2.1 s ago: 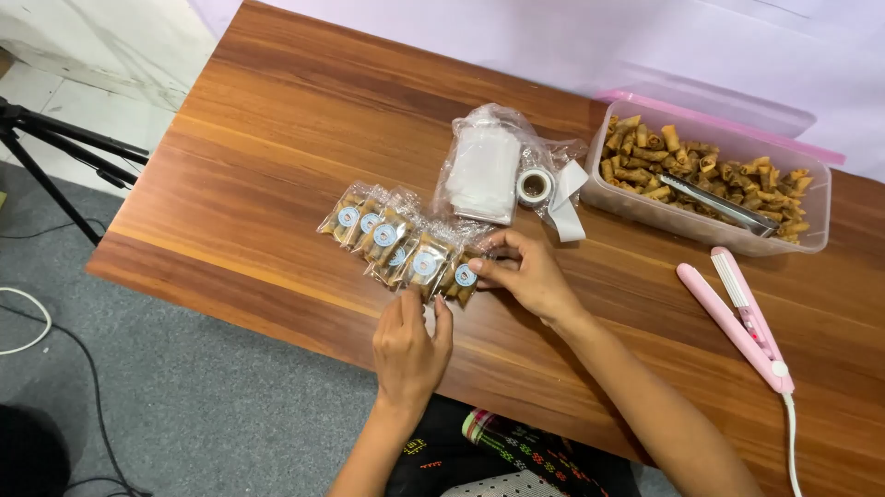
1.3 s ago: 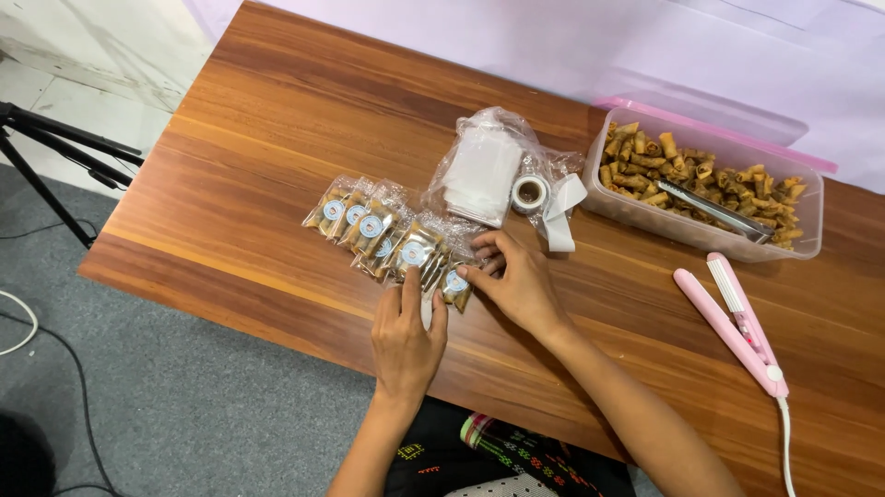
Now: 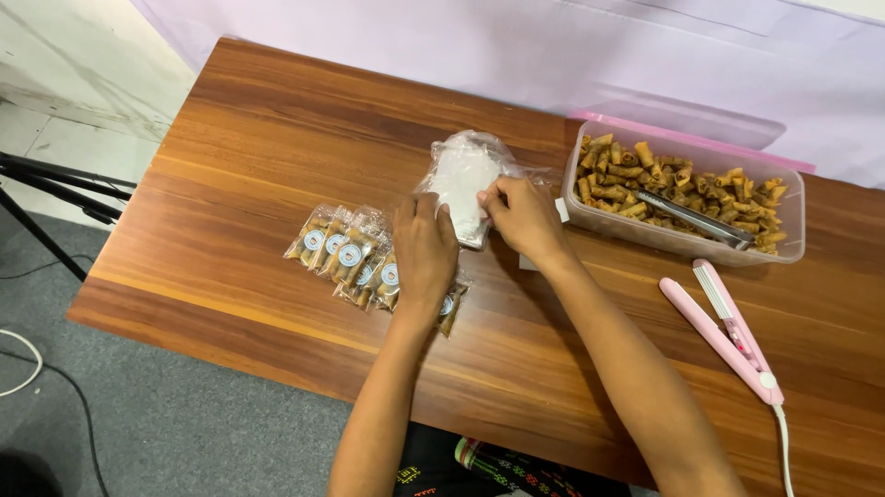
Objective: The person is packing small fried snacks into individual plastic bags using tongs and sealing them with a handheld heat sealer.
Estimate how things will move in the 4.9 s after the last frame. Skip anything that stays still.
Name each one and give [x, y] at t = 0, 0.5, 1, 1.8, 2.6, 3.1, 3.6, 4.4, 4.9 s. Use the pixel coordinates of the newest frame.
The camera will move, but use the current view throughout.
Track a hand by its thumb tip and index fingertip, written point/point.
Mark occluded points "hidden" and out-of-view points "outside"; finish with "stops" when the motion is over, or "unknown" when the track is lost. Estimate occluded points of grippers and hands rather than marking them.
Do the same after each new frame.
small clear plastic bag: hidden [540, 226] [631, 251] [625, 277] [634, 286] [642, 287] [633, 283] [644, 287] [643, 286]
left hand: [443, 210]/[437, 199] [535, 211]/[522, 195] [642, 257]/[626, 248] [629, 281]/[631, 279] [649, 294]/[648, 282] [643, 284]/[642, 276] [645, 286]/[648, 274] [652, 283]/[648, 277] [647, 292]/[642, 285]
right hand: [481, 194]/[481, 207] [564, 233]/[551, 228] [636, 271]/[633, 253] [645, 281]/[646, 266] [645, 285]/[641, 267] [654, 292]/[655, 292] [656, 296]/[623, 277] [656, 295]/[638, 278] [651, 299]/[640, 285]

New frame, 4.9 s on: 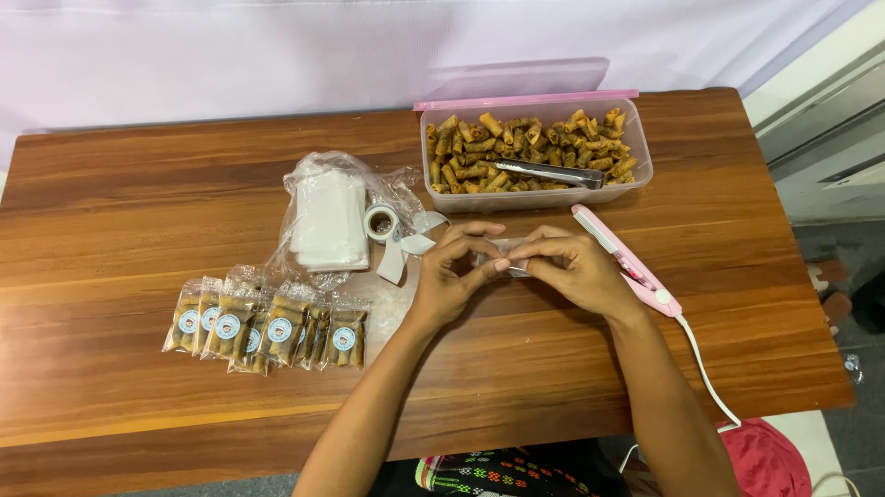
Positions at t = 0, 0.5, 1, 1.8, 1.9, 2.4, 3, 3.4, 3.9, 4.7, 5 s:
metal tongs: [550, 173] [550, 173] [550, 173] [552, 169] [552, 163] [532, 160] [549, 150] [553, 165] [558, 145] [599, 168] [596, 183]
small clear plastic bag: [506, 258] [509, 258] [502, 244] [507, 218] [503, 218] [495, 223] [486, 219] stops
small fried snack roll: hidden hidden hidden hidden hidden hidden hidden hidden [504, 176] [517, 183] [512, 197]
left hand: [510, 263]/[503, 258] [514, 264]/[507, 260] [495, 247]/[487, 245] [508, 221]/[501, 220] [504, 221]/[497, 220] [497, 225]/[490, 224] [490, 221]/[483, 222] [489, 221]/[482, 222] [488, 221]/[481, 222] [478, 219]/[471, 218] [485, 222]/[476, 221]
right hand: [519, 266]/[504, 257] [518, 265]/[505, 260] [527, 251]/[519, 236] [570, 180]/[574, 159] [567, 175]/[578, 153] [534, 171]/[542, 145] [555, 150]/[569, 141] [555, 165]/[569, 151] [571, 135]/[582, 120] [629, 155]/[639, 150] [626, 169]/[634, 165]

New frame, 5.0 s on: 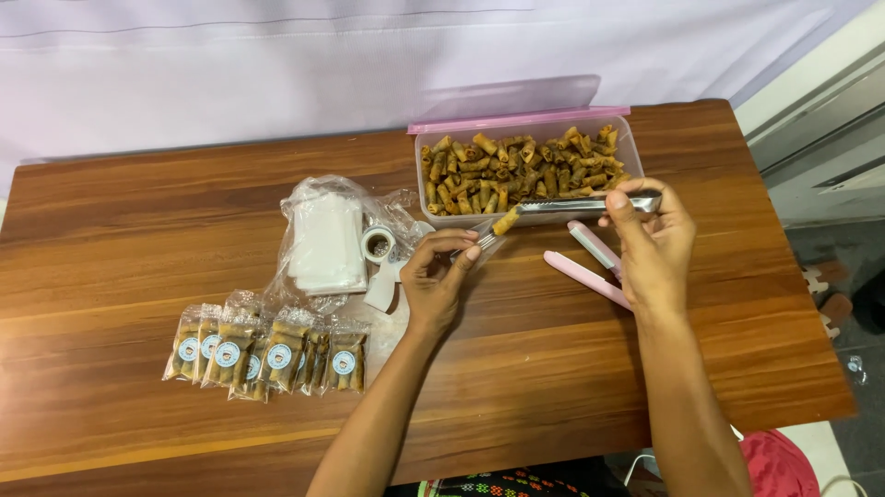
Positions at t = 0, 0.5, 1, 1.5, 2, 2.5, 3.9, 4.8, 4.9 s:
metal tongs: [589, 204] [544, 234] [545, 242] [550, 238] [554, 242] [547, 245] [549, 180] [600, 208] [598, 211]
small fried snack roll: [506, 221] [469, 248] [465, 251] [472, 252] [481, 257] [477, 262] [460, 248] stops
small fried snack roll: hidden hidden hidden hidden hidden hidden [496, 200] [515, 210] [515, 213]
left hand: [480, 246]/[471, 245] [477, 250]/[427, 215] [476, 254]/[430, 204] [453, 258]/[453, 208] [469, 253]/[458, 206] [475, 248]/[459, 235] [440, 232]/[437, 232] stops
right hand: [618, 191]/[626, 185] [567, 227]/[575, 218] [557, 238]/[569, 223] [571, 227]/[581, 216] [570, 237]/[579, 225] [566, 236]/[575, 224] [549, 167]/[571, 164] [633, 198]/[641, 198] [633, 201]/[641, 200]

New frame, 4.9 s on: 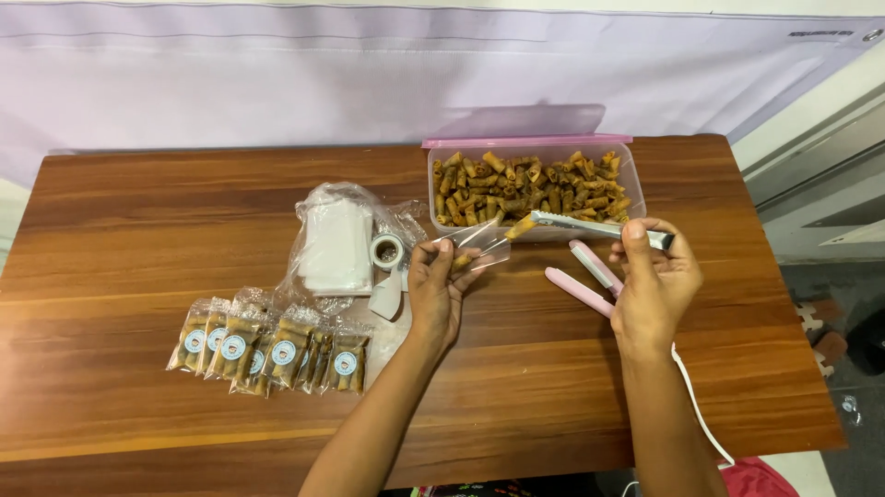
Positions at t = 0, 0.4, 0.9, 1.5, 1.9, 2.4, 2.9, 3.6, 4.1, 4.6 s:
metal tongs: [600, 229] [558, 245] [538, 251] [531, 251] [533, 252] [540, 247] [527, 252] [591, 229] [552, 203] [523, 197]
small fried snack roll: [521, 226] [482, 237] [465, 243] [463, 250] [467, 248] hidden hidden hidden hidden hidden
left hand: [443, 244]/[442, 246] [449, 244]/[444, 246] [450, 244]/[444, 239] [452, 245]/[449, 243] [454, 247]/[458, 239] [457, 243]/[457, 237] [462, 246]/[462, 238] [447, 245]/[453, 241] stops
right hand: [634, 221]/[641, 221] [579, 244]/[592, 242] [558, 252]/[571, 251] [544, 250]/[556, 239] [547, 248]/[557, 236] [558, 244]/[571, 226] [531, 255]/[543, 238] [609, 230]/[631, 223] [556, 199]/[575, 191] [512, 196]/[530, 186]

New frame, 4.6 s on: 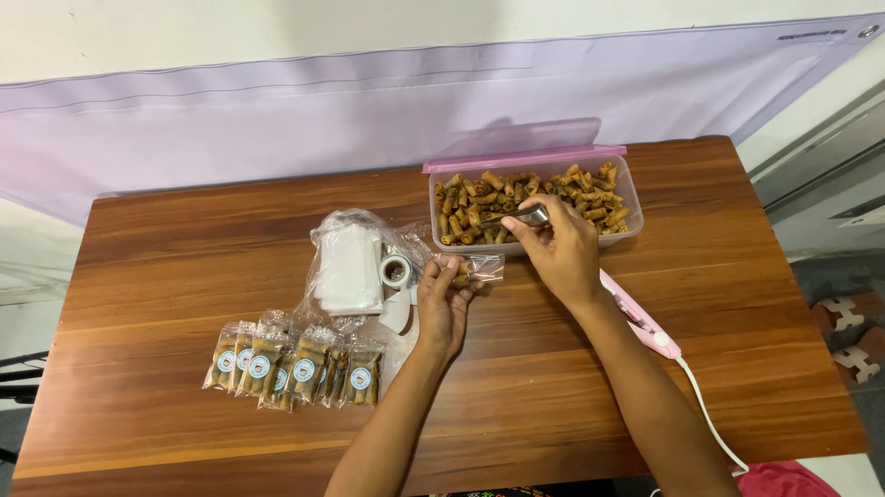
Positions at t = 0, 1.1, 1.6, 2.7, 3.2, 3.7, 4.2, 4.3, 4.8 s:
metal tongs: [516, 218] [539, 215] [552, 215] [596, 238] [570, 250] [560, 254] [551, 256] [550, 257] [553, 249]
small fried snack roll: hidden hidden hidden [522, 249] [502, 266] [489, 269] [481, 268] stops
left hand: [452, 260]/[455, 261] [454, 259]/[457, 259] [455, 259]/[458, 260] [448, 258]/[455, 257] [458, 260]/[466, 260] [464, 264]/[474, 267] [468, 265]/[473, 266] [464, 265]/[471, 267] [463, 260]/[466, 261]
right hand: [506, 217]/[522, 207] [533, 218]/[551, 210] [551, 220]/[567, 214] [623, 228]/[620, 219] [593, 239]/[593, 228] [579, 251]/[585, 233] [565, 263]/[573, 247] [564, 265]/[572, 249] [567, 256]/[570, 240]

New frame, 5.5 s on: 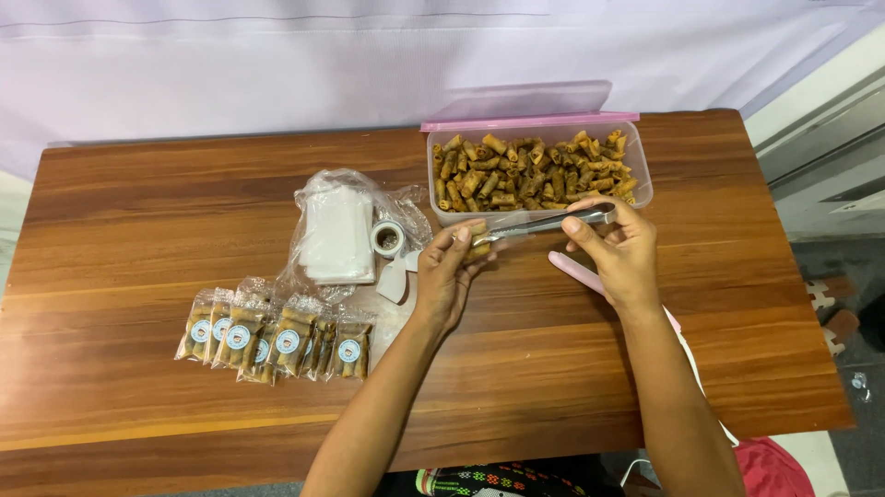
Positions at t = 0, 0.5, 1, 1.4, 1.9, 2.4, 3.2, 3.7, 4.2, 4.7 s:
metal tongs: [548, 224] [565, 215] [601, 198] [566, 199] [597, 175] [652, 170] [642, 177] [632, 182] [594, 226] [582, 223]
small fried snack roll: hidden hidden hidden hidden hidden hidden hidden [572, 171] [534, 244] [522, 241]
right hand: [562, 231]/[571, 216] [585, 214]/[593, 200] [625, 199]/[633, 186] [562, 210]/[571, 195] [597, 183]/[613, 173] [650, 167]/[671, 163] [644, 172]/[661, 166] [644, 175]/[657, 169] [607, 205]/[612, 200] [592, 207]/[600, 195]

